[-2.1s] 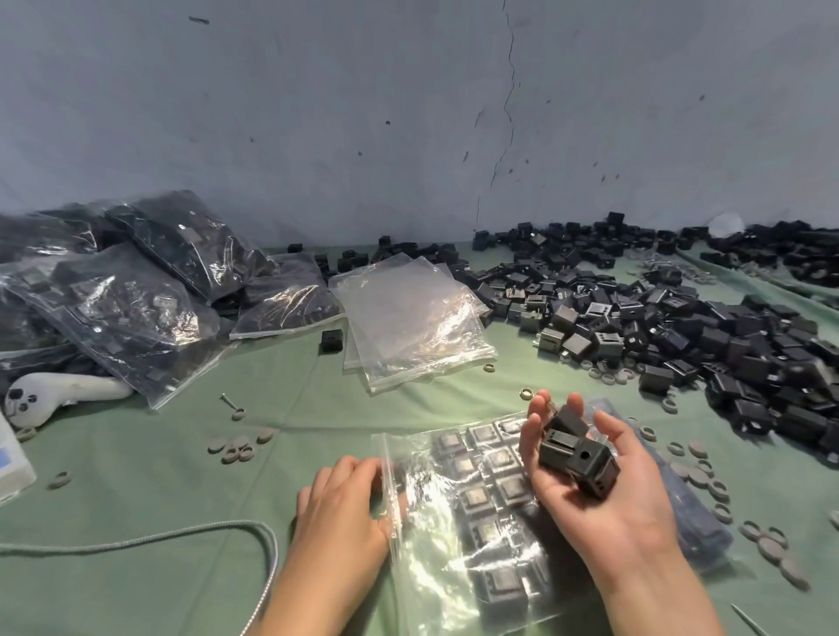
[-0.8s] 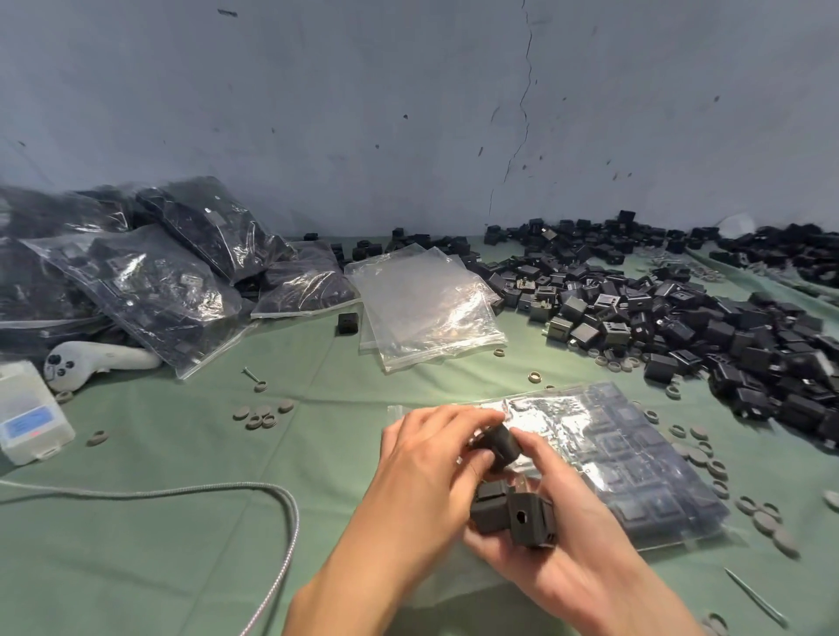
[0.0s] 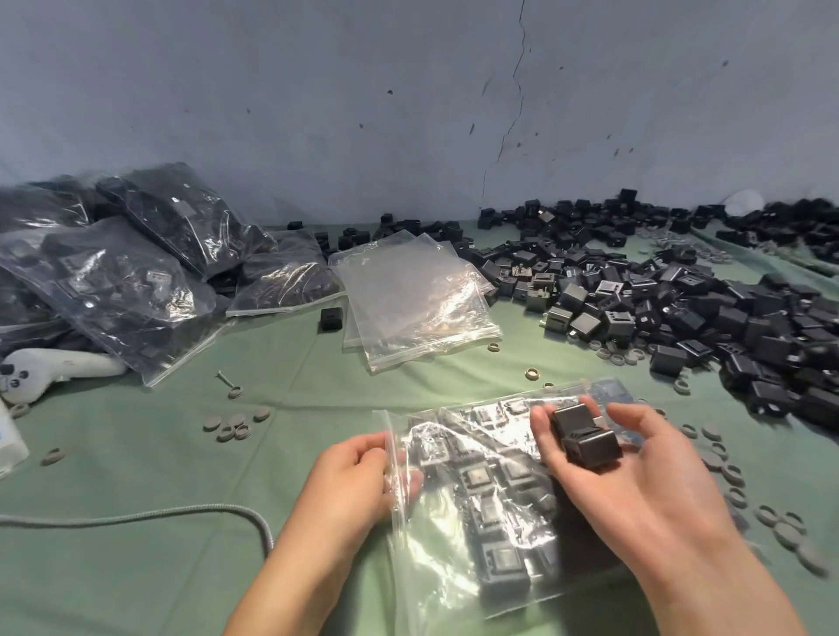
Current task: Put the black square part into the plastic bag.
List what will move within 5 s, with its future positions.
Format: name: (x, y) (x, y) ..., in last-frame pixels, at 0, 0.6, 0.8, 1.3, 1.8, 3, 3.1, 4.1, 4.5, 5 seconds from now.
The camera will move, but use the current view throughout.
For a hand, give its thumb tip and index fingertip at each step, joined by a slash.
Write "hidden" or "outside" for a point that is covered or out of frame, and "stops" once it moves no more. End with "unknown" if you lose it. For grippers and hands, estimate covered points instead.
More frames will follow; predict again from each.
clear zip bag with rows of black parts: (544, 498) (557, 510) (557, 510) (557, 510) (557, 510) (557, 510) (557, 510) (557, 510) (552, 499) (550, 485)
black square part: (572, 422) (461, 443) (457, 471) (371, 514) (379, 530) hidden hidden hidden hidden hidden
black square part: (594, 449) (515, 505) (528, 474) (587, 483) (587, 476) (553, 430) (528, 435) (419, 545) (446, 529) (454, 525)
left hand: (381, 461)/(409, 447) (442, 429)/(458, 413) (461, 462)/(465, 449) (367, 528)/(388, 496) (382, 538)/(386, 514) (358, 447)/(359, 428) (380, 435)/(385, 422) (365, 542)/(393, 513) (416, 512)/(412, 487) (359, 451)/(363, 429)
right hand: (595, 398)/(573, 384) (468, 455)/(448, 428) (469, 480)/(471, 408) (564, 431)/(558, 412) (572, 428)/(562, 409) (552, 422)/(538, 388) (521, 438)/(511, 391) (569, 441)/(559, 405) (580, 441)/(566, 407) (599, 426)/(590, 402)

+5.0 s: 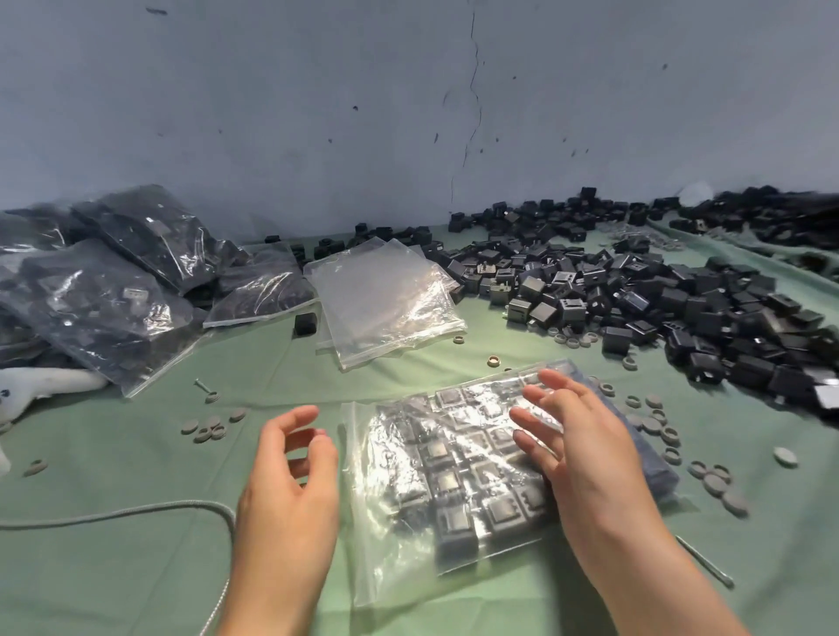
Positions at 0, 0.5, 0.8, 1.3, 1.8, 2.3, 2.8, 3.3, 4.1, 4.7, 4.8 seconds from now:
black square part: hidden hidden hidden (556, 301) (543, 297) (534, 417) (297, 462) (303, 527) (336, 550) (334, 506) (345, 510)
black square part: hidden hidden hidden hidden hidden (532, 375) (502, 426) (569, 410) (589, 402) (557, 388) (555, 385)
black square part: hidden hidden hidden hidden hidden hidden (475, 456) (543, 437) (565, 431) (535, 415) (535, 413)
handful of black square parts: hidden hidden hidden hidden (538, 267) (518, 353) (485, 496) (556, 479) (576, 472) (547, 453) (546, 451)
left hand: (321, 431)/(323, 409) (591, 313)/(550, 285) (578, 317)/(545, 290) (554, 313)/(539, 293) (550, 240)/(534, 259) (570, 386)/(535, 371) (354, 424)/(292, 408) (333, 505)/(286, 463) (345, 524)/(342, 516) (339, 501)/(344, 485) (357, 508)/(364, 493)
right hand: (541, 395)/(532, 374) (664, 385)/(657, 361) (702, 387)/(698, 364) (700, 394)/(699, 374) (673, 381)/(663, 359) (548, 375)/(505, 379) (501, 409)/(463, 413) (573, 401)/(527, 398) (592, 392)/(553, 391) (559, 381)/(522, 380) (556, 379)/(521, 378)

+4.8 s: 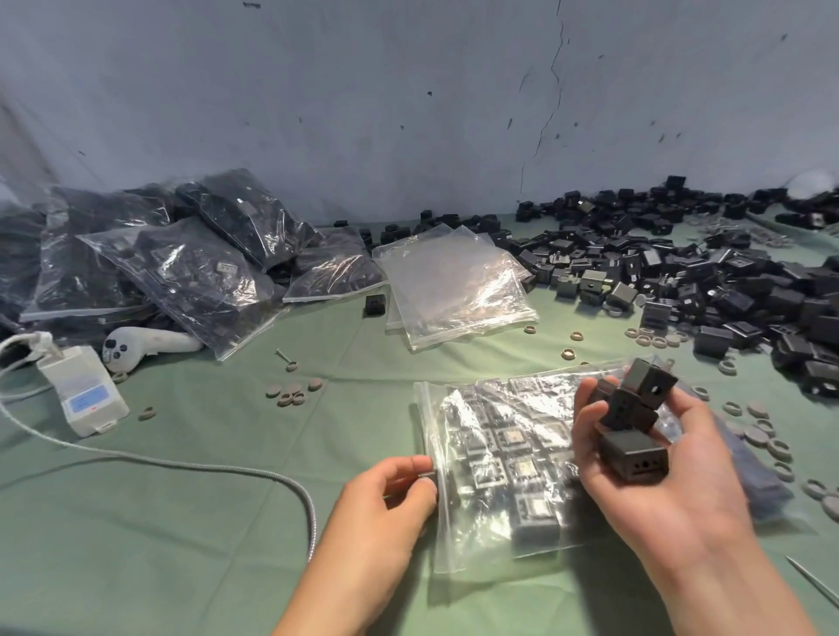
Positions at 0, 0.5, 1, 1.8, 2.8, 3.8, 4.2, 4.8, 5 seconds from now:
black square part: (430, 483) (466, 514) (499, 514) stops
black square part: (649, 382) (653, 377) (660, 378) (554, 383) (384, 358) (402, 411) (403, 427) (404, 439) (405, 440)
black square part: (624, 409) (627, 402) (633, 403) (547, 431) (556, 366) (521, 381) (500, 398) hidden hidden
handful of black square parts: (634, 450) (637, 442) (645, 445) (585, 463) (582, 400) (545, 356) (523, 383) (490, 394) (460, 419)
left hand: (430, 485)/(438, 471) (456, 497)/(448, 486) (448, 471)/(437, 482) (487, 369)/(484, 357) (375, 357)/(377, 344) (400, 393)/(399, 393) (400, 406)/(401, 407) (384, 420)/(388, 414) (400, 417)/(399, 405)
right hand: (652, 374)/(608, 371) (655, 368)/(614, 363) (662, 372)/(619, 367) (556, 373)/(530, 394) (547, 330)/(545, 328) (511, 351)/(503, 338) (494, 370)/(484, 364) (452, 386)/(460, 381) (416, 415)/(435, 399)

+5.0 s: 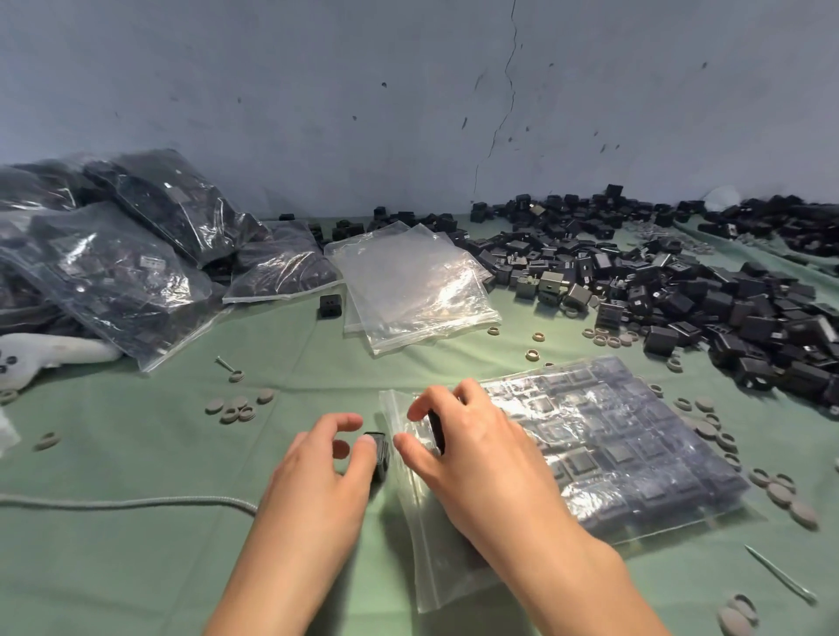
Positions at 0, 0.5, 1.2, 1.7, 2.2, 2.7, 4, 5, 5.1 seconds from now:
black square part: (375, 456) (359, 442) hidden hidden hidden hidden hidden hidden hidden
black square part: hidden hidden hidden (536, 400) (578, 377) (580, 357) (592, 359) (425, 381) (355, 415)
handful of black square parts: (437, 430) (439, 431) (444, 432) (564, 442) (599, 409) (598, 388) (609, 386) (550, 430) (571, 433)
left hand: (369, 431)/(368, 418) (355, 422)/(359, 413) (421, 425)/(429, 427) (394, 402)/(413, 408) (436, 381)/(461, 398) (424, 377)/(466, 398) (410, 394)/(435, 392) (430, 383)/(428, 355) (356, 409)/(355, 385)
right hand: (389, 429)/(407, 410) (371, 464)/(415, 440) (404, 415)/(426, 421) (529, 355)/(516, 361) (577, 353)/(571, 353) (588, 339)/(567, 335) (603, 343)/(587, 339) (535, 354)/(514, 373) (545, 364)/(537, 375)

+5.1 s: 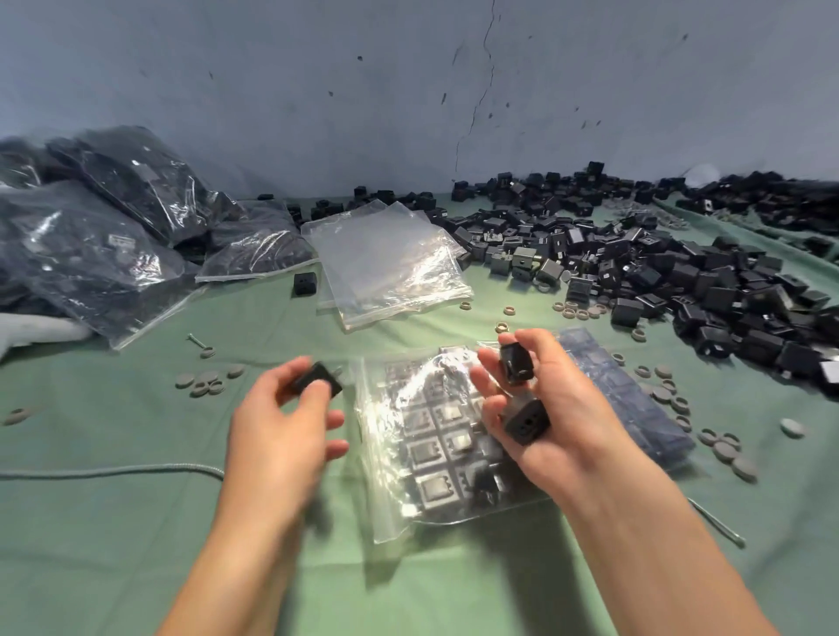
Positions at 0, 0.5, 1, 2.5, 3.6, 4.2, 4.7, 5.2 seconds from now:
black square part: (316, 383) (337, 408) (385, 397) hidden hidden hidden hidden hidden
handful of black square parts: (523, 396) (546, 398) (547, 394) (558, 376) (559, 378) (621, 351) (653, 325) (651, 328)
left hand: (317, 377)/(315, 354) (332, 407)/(336, 391) (396, 397)/(359, 349) (381, 359)/(372, 332) (413, 342)/(426, 337) (432, 297)/(434, 273) (533, 278)/(530, 243) (540, 274)/(518, 247)
right hand: (500, 331)/(492, 342) (516, 341)/(510, 347) (520, 338)/(514, 346) (534, 324)/(528, 333) (536, 328)/(528, 336) (627, 310)/(614, 301) (670, 298)/(662, 286) (667, 301)/(663, 288)

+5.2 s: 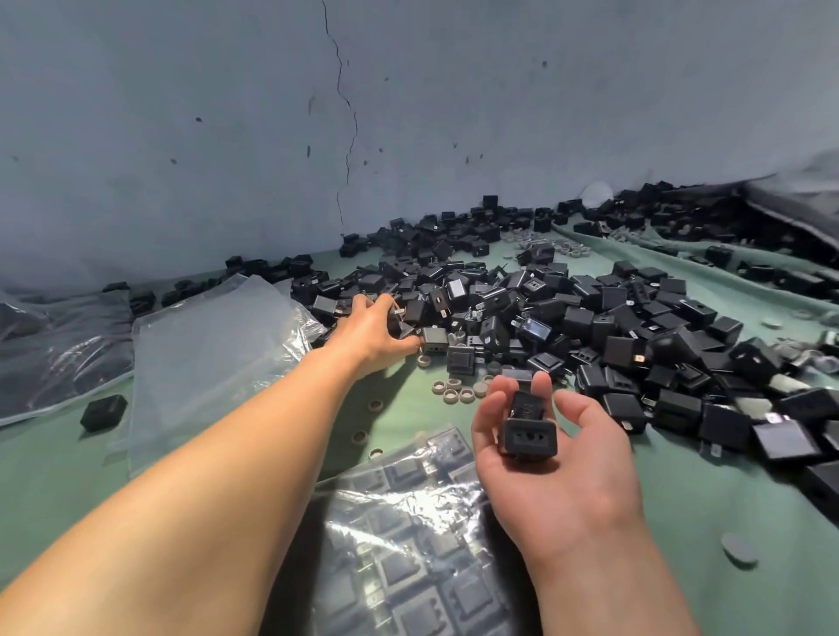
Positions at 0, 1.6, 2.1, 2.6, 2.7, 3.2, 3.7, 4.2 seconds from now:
clear zip bag with rows of black parts: (400, 551) (400, 551) (400, 551) (400, 551) (400, 551) (431, 543) (413, 562) (399, 570)
handful of black square parts: (528, 428) hidden hidden (427, 532) (434, 537) (447, 499) (448, 449) (442, 466)
black square part: (395, 323) hidden outside outside outside (127, 630) (172, 561) (175, 565)

